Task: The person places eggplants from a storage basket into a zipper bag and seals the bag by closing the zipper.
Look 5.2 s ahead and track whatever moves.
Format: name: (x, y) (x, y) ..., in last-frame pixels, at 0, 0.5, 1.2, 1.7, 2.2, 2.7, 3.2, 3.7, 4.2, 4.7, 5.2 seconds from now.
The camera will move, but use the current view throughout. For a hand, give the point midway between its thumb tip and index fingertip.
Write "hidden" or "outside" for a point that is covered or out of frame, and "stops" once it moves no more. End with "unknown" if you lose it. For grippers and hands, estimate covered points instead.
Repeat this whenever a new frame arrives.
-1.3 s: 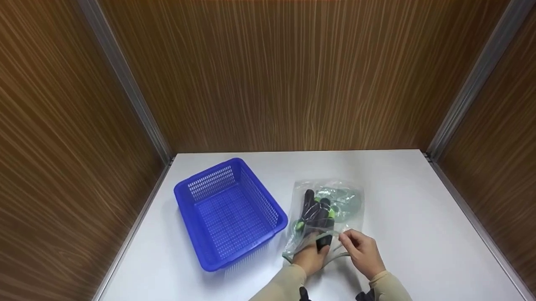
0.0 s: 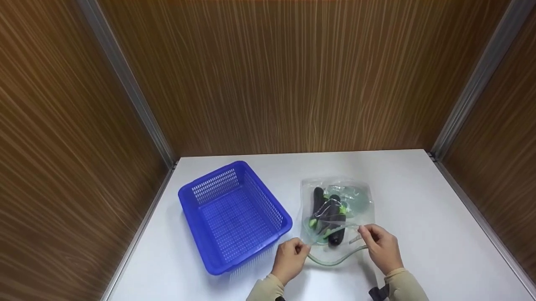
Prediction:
left hand: (312, 247) (312, 248) (308, 247) (302, 243) (297, 245) (320, 243) (357, 248) (367, 249) (364, 254) (363, 254) (357, 253)
right hand: (365, 227) (370, 225) (380, 231) (380, 243) (376, 239) (373, 236) (368, 235) (363, 239) stops

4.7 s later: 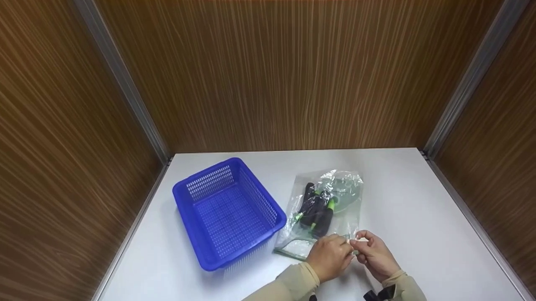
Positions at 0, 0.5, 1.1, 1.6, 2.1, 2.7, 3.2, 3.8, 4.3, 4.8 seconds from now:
clear zipper bag with eggplants: (322, 215) (323, 215) (326, 214) (332, 214) (336, 213) (340, 212) (345, 211) (345, 211) (337, 210) (335, 211)
left hand: (355, 251) (348, 250) (340, 247) (333, 247) (328, 246) (319, 244) (312, 242) (310, 243) (305, 245) (303, 248)
right hand: (357, 237) (357, 238) (362, 237) (371, 237) (379, 236) (388, 233) (396, 228) (397, 229) (387, 224) (388, 226)

